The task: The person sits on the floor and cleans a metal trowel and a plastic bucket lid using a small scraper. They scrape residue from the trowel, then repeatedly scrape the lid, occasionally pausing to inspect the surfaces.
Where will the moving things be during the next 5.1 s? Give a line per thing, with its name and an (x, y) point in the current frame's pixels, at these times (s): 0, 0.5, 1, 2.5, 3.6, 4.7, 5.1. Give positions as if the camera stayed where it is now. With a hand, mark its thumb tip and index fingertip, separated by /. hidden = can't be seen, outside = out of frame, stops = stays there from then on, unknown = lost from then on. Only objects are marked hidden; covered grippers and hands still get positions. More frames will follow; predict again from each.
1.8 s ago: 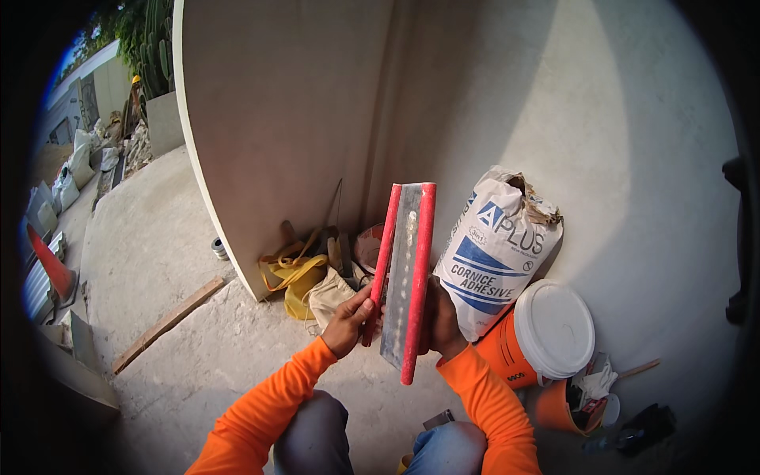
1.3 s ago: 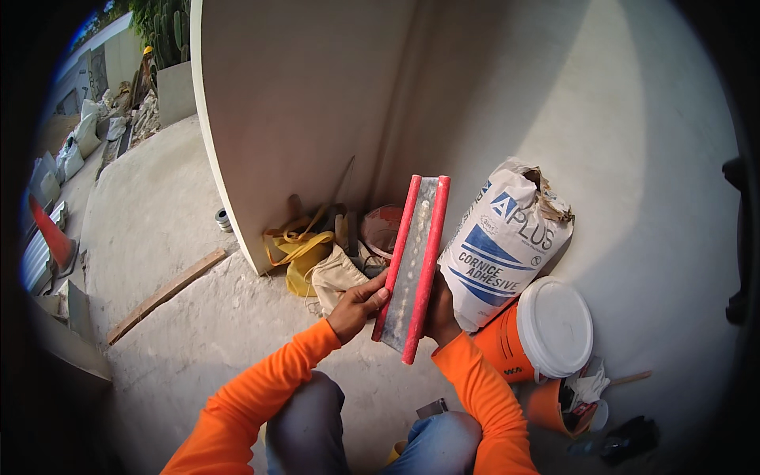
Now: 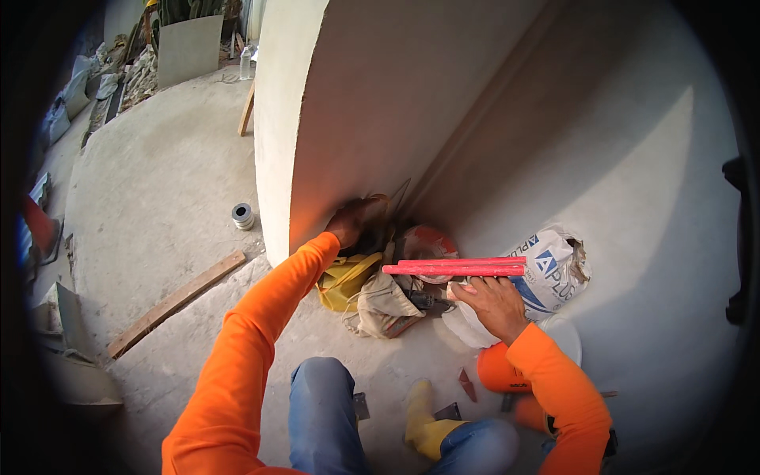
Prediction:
red-edged metal trowel: (455, 268) (392, 216) (372, 224) (367, 239) (367, 239) hidden hidden
yellow cloth tool bag: (347, 277) (349, 265) (343, 275) (358, 275) (348, 282) (352, 273) (361, 261)
left hand: (362, 216)/(370, 199) (363, 268)/(352, 258) (365, 290)/(367, 279) (342, 266)/(336, 241) (352, 285)/(336, 288) (362, 199)/(362, 187) (396, 183)/(399, 156)
right hand: (472, 294)/(456, 284) (406, 235)/(404, 235) (374, 235)/(374, 233) (382, 209)/(386, 194) (365, 260)/(363, 250) (374, 207)/(373, 210) (391, 178)/(391, 176)

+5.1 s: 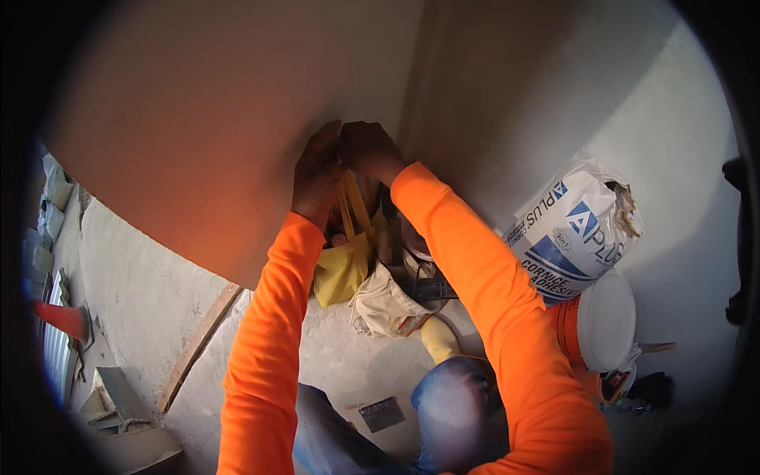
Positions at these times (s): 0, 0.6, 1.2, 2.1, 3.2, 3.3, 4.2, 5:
yellow cloth tool bag: (343, 266) (339, 246) stops
white plastic bucket lid: (609, 321) (609, 321) (611, 320) (548, 427) (367, 446) (371, 447) (398, 448) (388, 455)
small metal scraper: hidden (497, 407) (497, 407) hidden (496, 381) (500, 381) (413, 412) (407, 402)
left hand: (340, 169)/(336, 129) (300, 195)/(298, 185) (296, 395)/(298, 390) (357, 463)/(355, 433) (341, 472)/(322, 462) (345, 471)/(326, 461) (368, 468)/(351, 456) (353, 462)/(339, 449)
right hand: (345, 157)/(346, 153) (518, 349)/(521, 342) (601, 357)/(607, 350) (564, 461)/(570, 454) (493, 391)/(508, 371) (496, 390)/(505, 370) (408, 412)/(411, 400) (403, 410)/(403, 400)

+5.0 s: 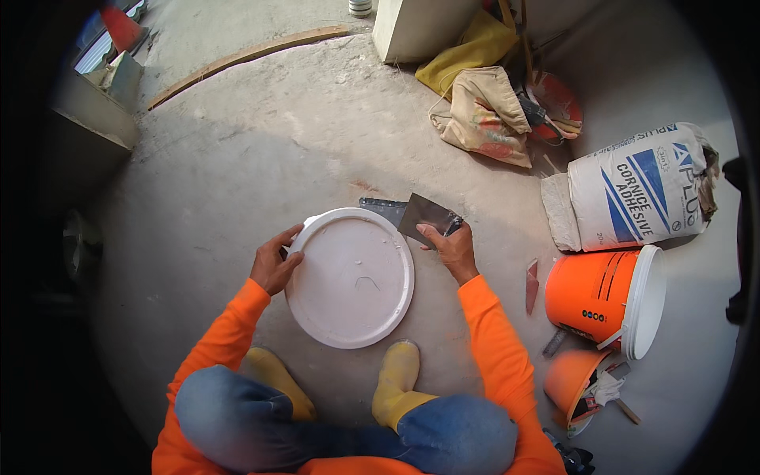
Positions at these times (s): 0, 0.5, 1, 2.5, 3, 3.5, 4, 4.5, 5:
white plastic bucket lid: (350, 278) (369, 252) (372, 254) stops
small metal scraper: (429, 221) (436, 221) (438, 223) (441, 229) (447, 225) (440, 240) (451, 229) (456, 221) (447, 245)
left hand: (302, 256)/(301, 228) (374, 201)/(384, 176) (380, 201)/(390, 178) (386, 205)/(400, 184) (384, 208)/(398, 186) (387, 208)/(400, 187) (387, 206)/(402, 187) (385, 206)/(399, 184) (374, 206)/(387, 184)
right hand: (418, 226)/(423, 220) (444, 226)/(438, 214) (446, 233)/(444, 228) (450, 241)/(453, 240) (446, 246)/(448, 243) (448, 248)/(451, 247) (452, 241)/(453, 238) (453, 236)/(457, 234) (447, 251)/(457, 259)

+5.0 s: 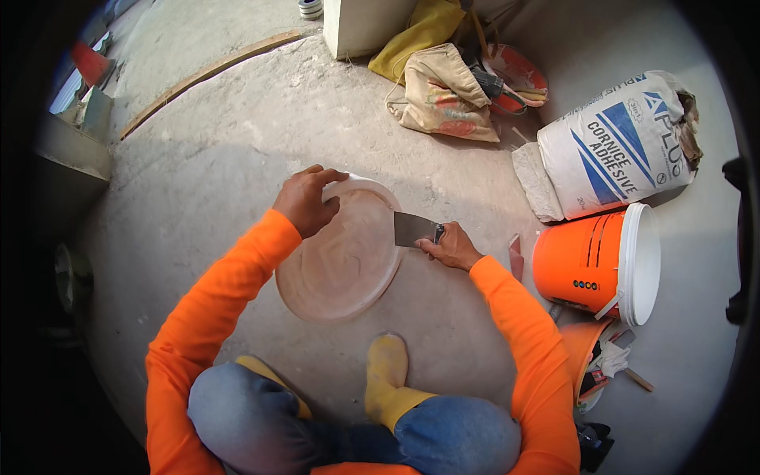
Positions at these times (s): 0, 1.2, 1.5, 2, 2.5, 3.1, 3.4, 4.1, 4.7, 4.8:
small metal scraper: (417, 230) (426, 231) (410, 239) (406, 250) (405, 234) (411, 235) (411, 237) (411, 234) (412, 242) (413, 242)
left hand: (332, 199)/(342, 176) (332, 213)/(342, 183) (330, 214)/(338, 184) (321, 218)/(324, 188) (305, 221)/(303, 192) (324, 210)/(330, 182) (332, 213)/(339, 183) stops
right hand: (419, 237)/(432, 244) (419, 247)/(428, 264) (409, 252)/(414, 253) (394, 261)/(392, 268) (399, 242)/(399, 254) (410, 250)/(414, 243) (410, 248)/(416, 237) (410, 252)/(415, 246) (414, 256)/(415, 252) (415, 255)/(417, 251)

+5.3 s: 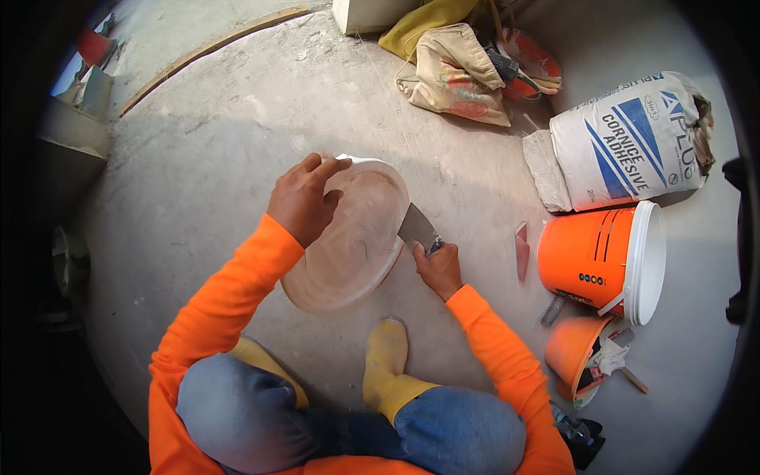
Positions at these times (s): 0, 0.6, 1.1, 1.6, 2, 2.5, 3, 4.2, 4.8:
white plastic bucket lid: (346, 235) (340, 243) (341, 252) (336, 254) (354, 254) (358, 254) stops
small metal scraper: (419, 229) (407, 260) (411, 263) (416, 274) (402, 269) (393, 241) (400, 226) (394, 222) (396, 219)
left hand: (336, 194)/(346, 163) (324, 208)/(331, 176) (323, 218)/(328, 187) (289, 233)/(277, 216) (303, 259)/(287, 229) (312, 264)/(299, 219) stops
right hand: (413, 250)/(422, 261) (406, 267)/(409, 283) (407, 279)/(412, 291) (410, 284)/(413, 291) (403, 271)/(416, 260) (399, 243)/(411, 226) (409, 226)/(403, 207) (404, 221)/(383, 207) (396, 224)/(376, 208)

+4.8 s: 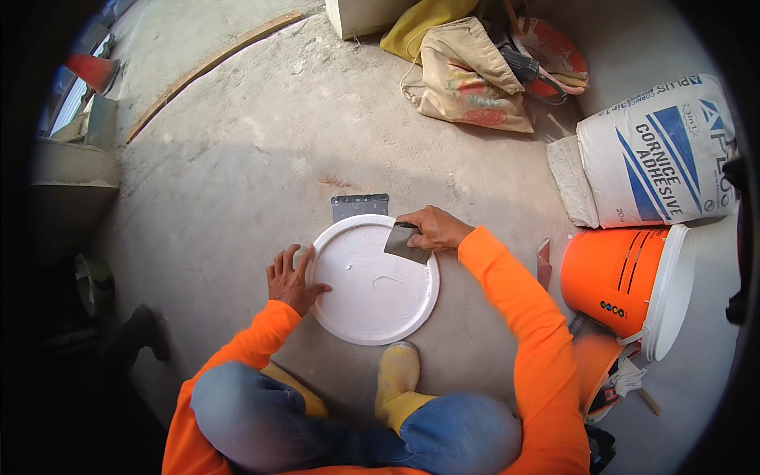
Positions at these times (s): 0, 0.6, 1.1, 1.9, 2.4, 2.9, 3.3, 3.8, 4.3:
small metal scraper: (408, 242) (417, 254) (414, 247) (422, 266) (409, 251) (385, 242) (388, 241) (371, 243) (368, 231)
right hand: (407, 248)/(387, 231) (422, 257)/(412, 236) (417, 252)/(400, 236) (413, 260)/(422, 251) (408, 249)/(416, 239) (398, 244)/(403, 232) (385, 242)/(389, 226) (378, 246)/(382, 230) (376, 238)/(371, 222)

